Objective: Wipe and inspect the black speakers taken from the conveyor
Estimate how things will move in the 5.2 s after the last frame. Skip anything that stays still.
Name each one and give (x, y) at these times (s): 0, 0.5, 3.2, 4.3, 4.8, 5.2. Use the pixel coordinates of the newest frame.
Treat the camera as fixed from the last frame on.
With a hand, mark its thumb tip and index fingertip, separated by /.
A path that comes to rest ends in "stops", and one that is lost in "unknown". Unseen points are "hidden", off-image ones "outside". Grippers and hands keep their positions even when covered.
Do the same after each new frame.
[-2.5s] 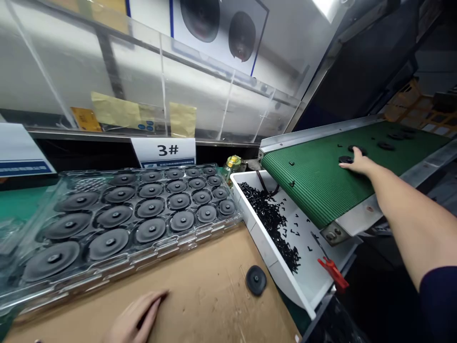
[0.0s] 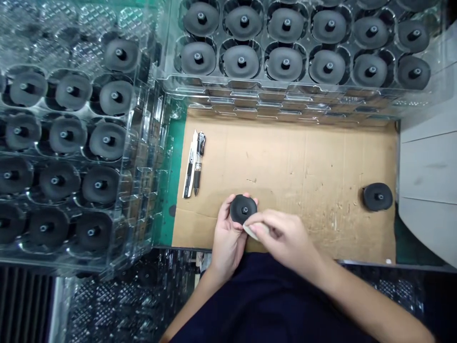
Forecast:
black speaker: (243, 210) (244, 211) outside hidden outside outside
white wedge sponge: (251, 231) (251, 194) (311, 255) (277, 281) (312, 242) (251, 305)
left hand: (245, 220)/(234, 198) (243, 218)/(233, 196) outside/(288, 277) unknown
right hand: (256, 215)/(249, 216) (258, 196)/(250, 194) (318, 269)/(304, 255) (310, 326)/(279, 313) (313, 261)/(301, 241) outside

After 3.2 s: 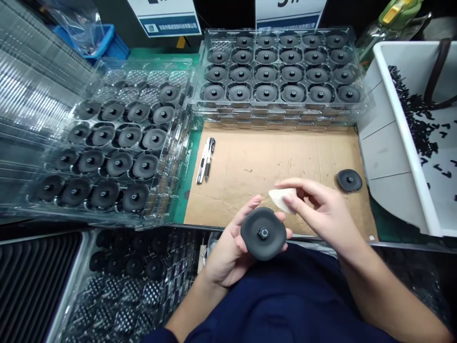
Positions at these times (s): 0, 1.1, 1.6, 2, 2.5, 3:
black speaker: (264, 233) hidden (249, 220) (248, 223) (258, 221) (253, 224)
white wedge sponge: (283, 198) (255, 199) (285, 194) (236, 202) (271, 233) (287, 203)
right hand: (284, 199)/(275, 192) (269, 210)/(253, 207) (283, 198)/(275, 189) (253, 223)/(236, 216) (279, 232)/(263, 229) (292, 199)/(285, 191)

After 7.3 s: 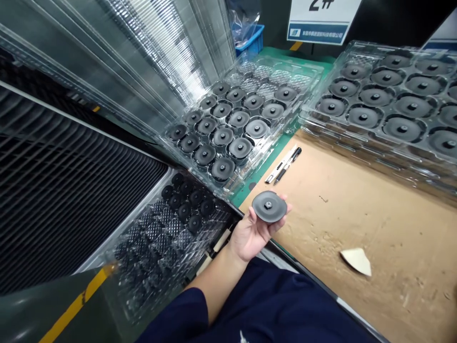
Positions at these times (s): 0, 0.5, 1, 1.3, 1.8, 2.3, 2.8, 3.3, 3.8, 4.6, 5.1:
black speaker: (269, 207) (270, 202) (254, 199) (248, 198) (249, 195) (299, 209) (343, 235) (348, 236) (335, 229) (338, 233) (359, 249)
silver utility knife: (281, 165) (281, 165) (281, 165) (288, 159) (291, 155) (342, 241) (387, 257) (389, 258) (360, 269) (377, 271) (389, 227)
left hand: (255, 205)/(270, 190) (256, 201)/(274, 187) (237, 198)/(257, 183) (231, 197)/(252, 181) (228, 197)/(251, 177) (276, 207)/(295, 185) (320, 232)/(337, 205) (327, 234)/(343, 207) (315, 228)/(330, 203) (314, 231)/(332, 203) (351, 278)/(343, 206)

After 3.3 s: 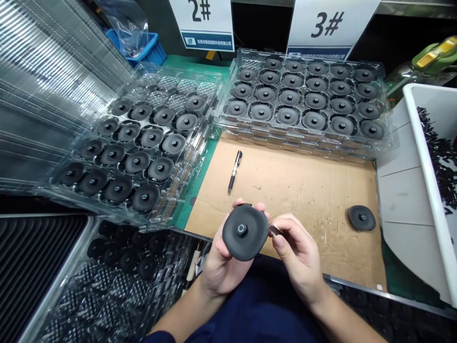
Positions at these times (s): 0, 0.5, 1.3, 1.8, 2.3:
black speaker: (245, 232) (241, 227) (240, 231) (255, 236) (264, 235)
silver utility knife: (278, 232) (257, 255) (266, 251) (301, 195) (317, 202)
left hand: (223, 241)/(241, 206) (217, 238)/(236, 204) (214, 242)/(234, 205) (253, 266)/(237, 206) (273, 267)/(248, 211)
right hand: (273, 238)/(268, 237) (263, 256)/(256, 255) (269, 253)/(262, 250) (303, 200)/(298, 188) (292, 252)/(286, 231)

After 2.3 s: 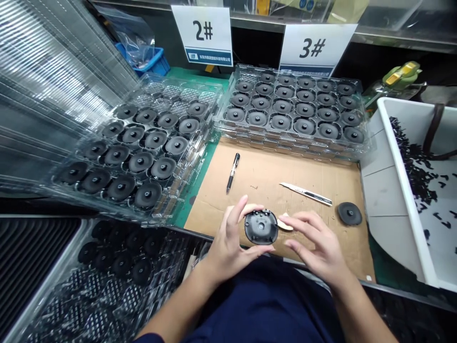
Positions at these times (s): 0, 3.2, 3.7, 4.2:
black speaker: (261, 227) (240, 76) stops

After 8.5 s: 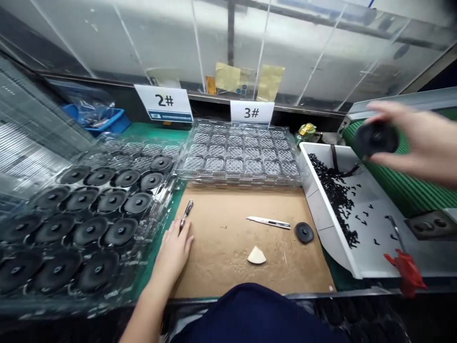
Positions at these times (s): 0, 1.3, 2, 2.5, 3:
black speaker: (376, 139) (224, 280) (229, 278) (245, 283) (243, 285)
white wedge sponge: (256, 255) (252, 265) (228, 292) (255, 274) (240, 253)
left hand: (193, 235)/(193, 223) (215, 288)/(220, 259) (238, 287)/(230, 253) (246, 298)/(242, 258) (243, 287)/(244, 263)
right hand: (353, 172)/(343, 130) (257, 269)/(252, 265) (238, 286)/(226, 281) (261, 284)/(250, 278) (254, 261)/(243, 259)

